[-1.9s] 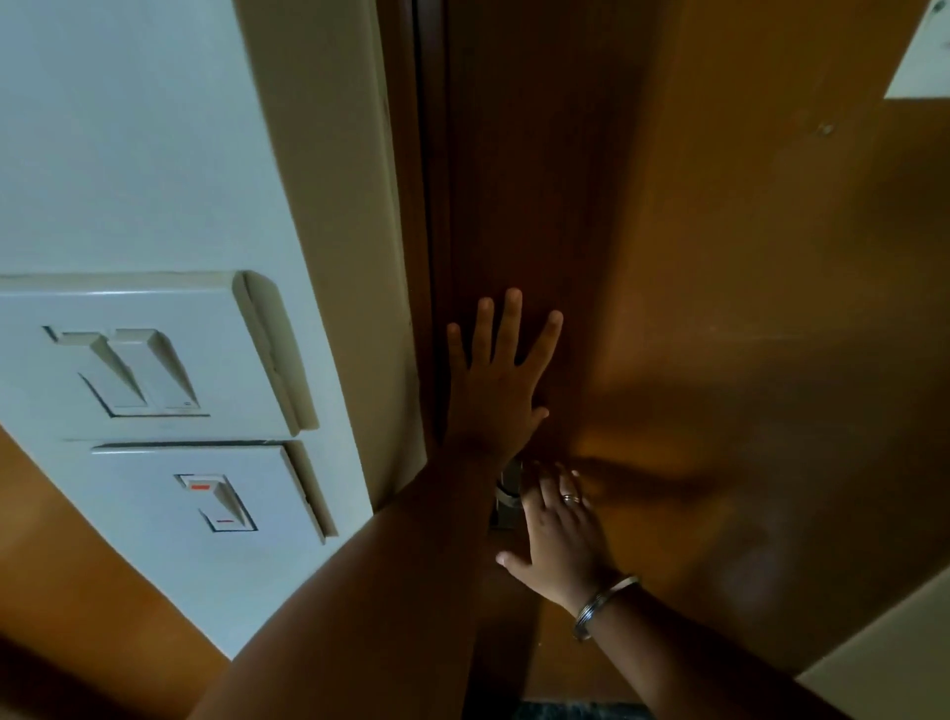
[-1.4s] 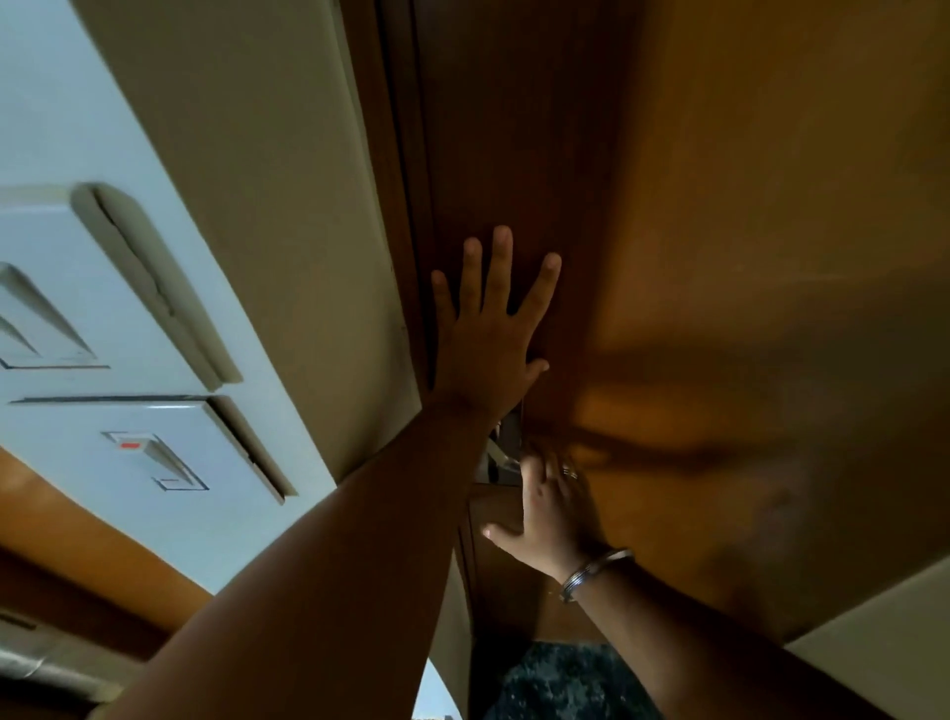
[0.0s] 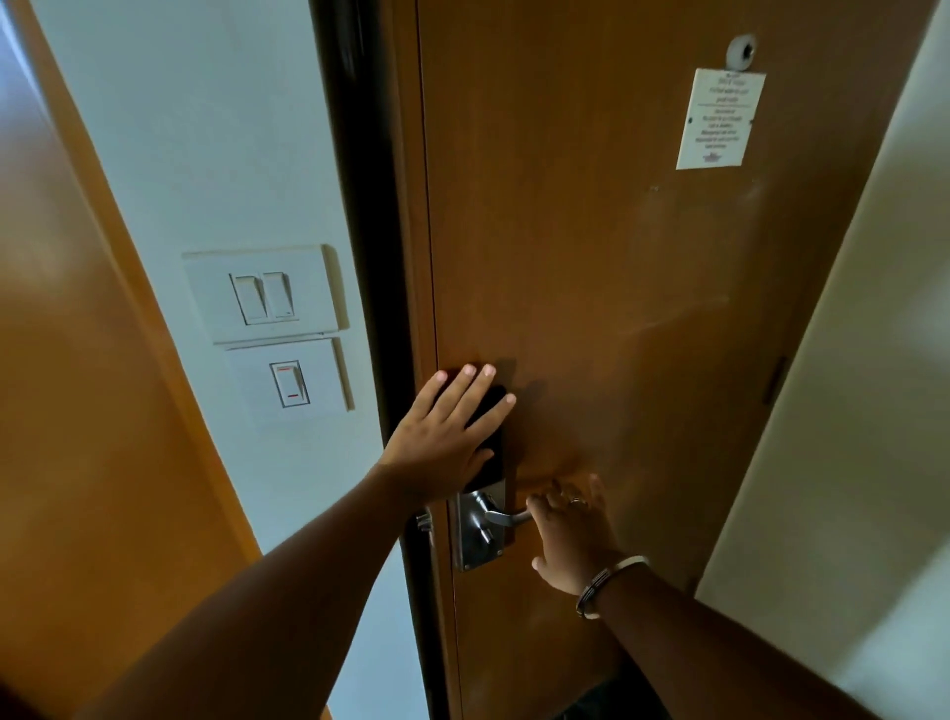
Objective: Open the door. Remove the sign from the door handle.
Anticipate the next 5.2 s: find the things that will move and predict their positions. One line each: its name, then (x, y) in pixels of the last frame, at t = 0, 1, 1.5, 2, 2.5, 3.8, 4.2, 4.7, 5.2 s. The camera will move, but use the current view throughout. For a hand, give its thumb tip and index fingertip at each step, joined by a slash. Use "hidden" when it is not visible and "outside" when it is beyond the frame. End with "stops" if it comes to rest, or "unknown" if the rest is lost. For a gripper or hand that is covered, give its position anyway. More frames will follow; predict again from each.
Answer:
brown wooden door: (623, 341) (815, 513) outside outside outside stops
white do-not-disturb sign: hidden outside outside outside outside (830, 650) (845, 680) (803, 575) outside
left hand: (483, 445)/(503, 387) (591, 644)/(629, 559) outside/(772, 715) outside outside (942, 661)/(943, 678) outside (905, 601)/(912, 599) outside
right hand: (528, 555)/(527, 495) (696, 659)/(722, 483) (947, 609)/(948, 447) outside outside outside outside outside outside

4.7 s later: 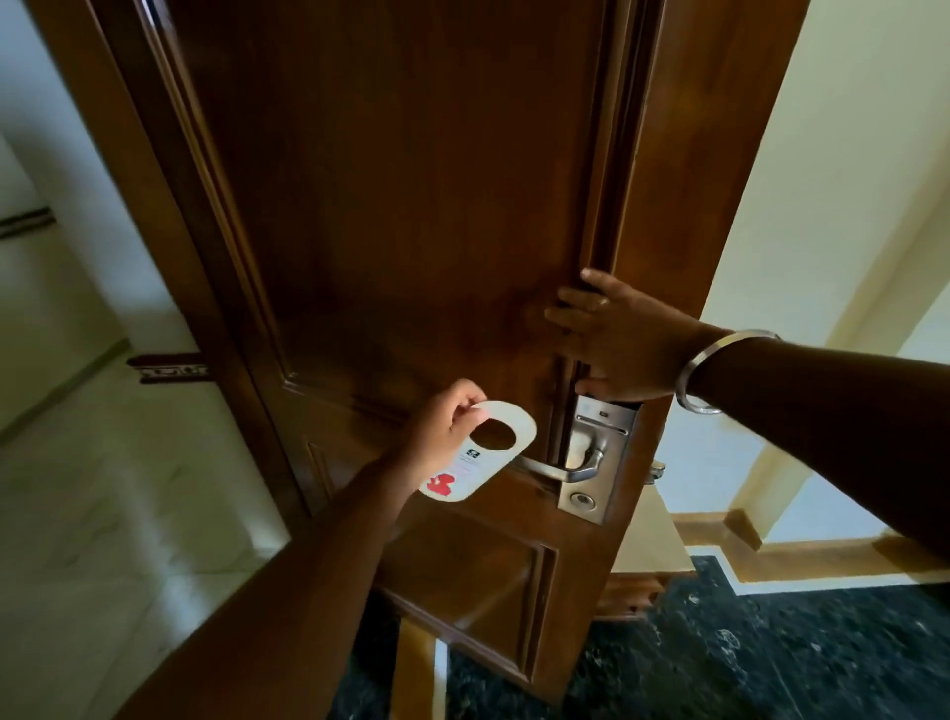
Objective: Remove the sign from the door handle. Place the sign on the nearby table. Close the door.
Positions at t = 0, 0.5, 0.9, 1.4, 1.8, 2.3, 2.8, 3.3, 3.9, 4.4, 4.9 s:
brown wooden door: (445, 290) (445, 290) (445, 290) (445, 290) (445, 290) (445, 290) (445, 290) (445, 290) (431, 285) (387, 311) (285, 384)
white do-not-disturb sign: (475, 454) (589, 502) (772, 499) (754, 454) (675, 454) (641, 492) (668, 438) (668, 438) (668, 438) hidden hidden
left hand: (483, 412)/(482, 408) (556, 477)/(549, 477) (698, 544)/(701, 547) (707, 500)/(707, 497) (649, 488)/(648, 488) (626, 524)/(627, 518) (611, 476)/(597, 458) (582, 394)/(555, 361) (612, 346)/(576, 299) (594, 384)/(554, 330) (492, 470)/(444, 402)
right hand: (578, 387)/(558, 338) (594, 425)/(596, 417) (745, 416)/(756, 416) (734, 429)/(731, 424) (675, 449)/(670, 447) (646, 492)/(648, 486) (652, 452)/(640, 433) (607, 406)/(577, 386) (599, 392)/(563, 386) (587, 436)/(533, 418) (516, 567)/(449, 516)

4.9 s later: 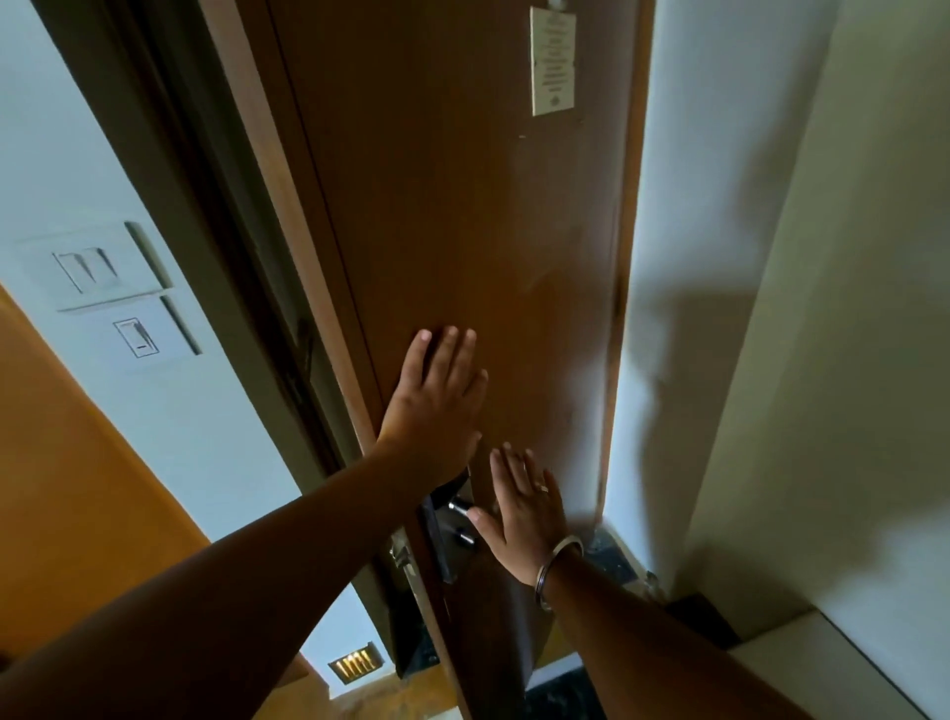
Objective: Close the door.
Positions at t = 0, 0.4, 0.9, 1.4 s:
brown wooden door: (482, 304) (458, 299) (438, 262) (433, 255)
left hand: (485, 422)/(487, 354) (389, 387)/(384, 327) (343, 352)/(308, 282) (332, 324)/(298, 257)
right hand: (472, 504)/(494, 450) (401, 462)/(414, 414) (382, 335)/(376, 280) (382, 321)/(364, 262)

